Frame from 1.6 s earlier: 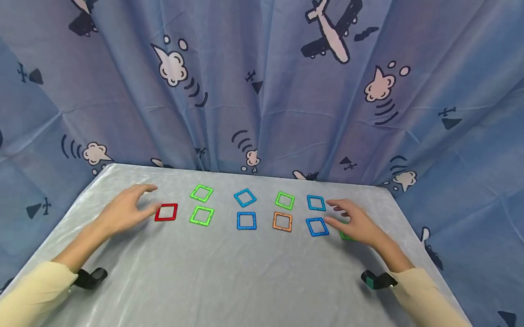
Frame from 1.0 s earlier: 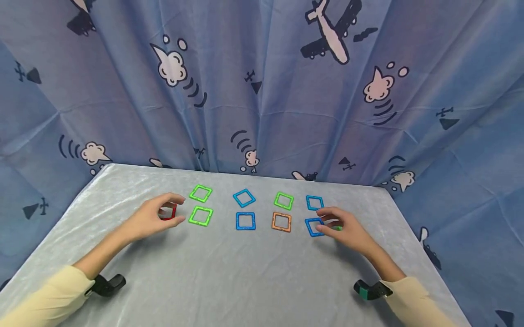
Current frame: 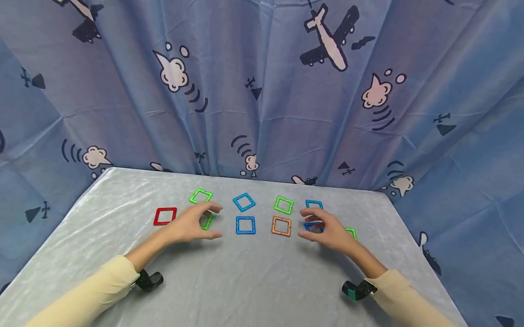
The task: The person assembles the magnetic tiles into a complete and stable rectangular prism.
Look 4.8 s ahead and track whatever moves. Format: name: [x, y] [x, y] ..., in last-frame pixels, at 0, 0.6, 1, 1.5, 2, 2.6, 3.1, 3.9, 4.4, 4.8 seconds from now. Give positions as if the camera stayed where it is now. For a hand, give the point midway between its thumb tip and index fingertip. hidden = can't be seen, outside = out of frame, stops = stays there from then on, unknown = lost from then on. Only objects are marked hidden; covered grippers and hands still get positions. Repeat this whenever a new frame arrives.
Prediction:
left hand: [231, 221] [248, 223] [250, 223] [253, 224] stops
right hand: [309, 222] [299, 226] [295, 226] [292, 227] [290, 228] [290, 227] [289, 228] [287, 225] [282, 227] [281, 227]

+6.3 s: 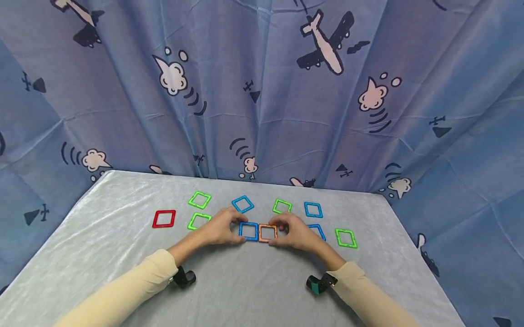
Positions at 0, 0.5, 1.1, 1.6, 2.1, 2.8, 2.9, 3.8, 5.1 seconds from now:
left hand: [256, 230] [257, 231] [251, 228] [225, 223] [214, 220] [207, 220] [207, 220] [209, 221] [210, 217]

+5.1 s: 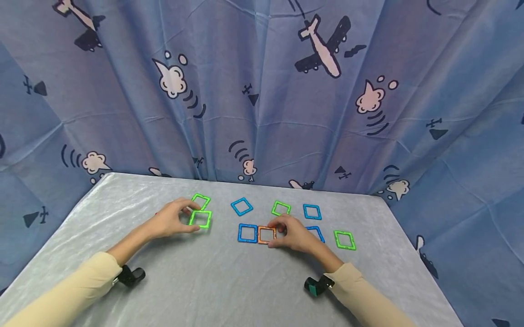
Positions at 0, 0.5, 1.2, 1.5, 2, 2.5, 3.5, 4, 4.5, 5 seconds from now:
green square magnetic tile: [201, 219] [205, 219] [213, 222] [216, 224] [221, 225] [224, 227] [230, 228] [232, 227] stops
left hand: [209, 219] [214, 218] [222, 221] [227, 222] [231, 224] [235, 226] [240, 227] [244, 224] stops

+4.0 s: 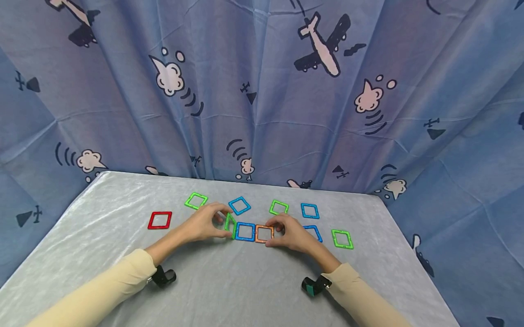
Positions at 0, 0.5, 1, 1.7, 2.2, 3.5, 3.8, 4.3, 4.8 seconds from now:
right hand: [274, 235] [274, 235] [274, 234] [271, 232] [271, 232] [301, 230] [312, 235] [322, 241] [323, 241]

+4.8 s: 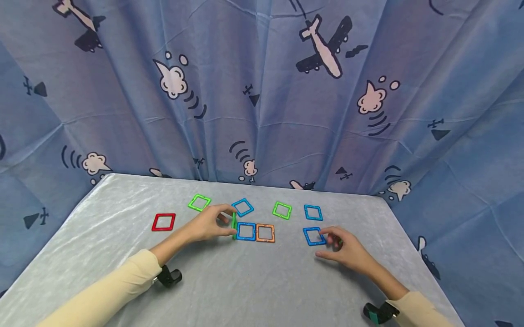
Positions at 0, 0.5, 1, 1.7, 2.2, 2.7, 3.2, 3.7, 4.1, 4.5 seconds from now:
blue square magnetic tile: [314, 236] [314, 236] [314, 236] [314, 236] [314, 234] [315, 230] [313, 227] [310, 228] [303, 227] [297, 226]
right hand: [326, 243] [323, 243] [319, 245] [317, 242] [317, 237] [321, 226] [322, 217] [317, 216] [311, 217] [305, 216]

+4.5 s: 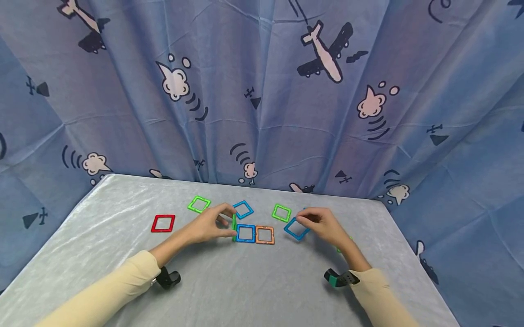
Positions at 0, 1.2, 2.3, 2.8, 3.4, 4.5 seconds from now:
blue square magnetic tile: [296, 229] [277, 229] [254, 236] [246, 239] stops
right hand: [305, 218] [283, 220] [259, 229] [251, 231] [251, 231] [259, 231]

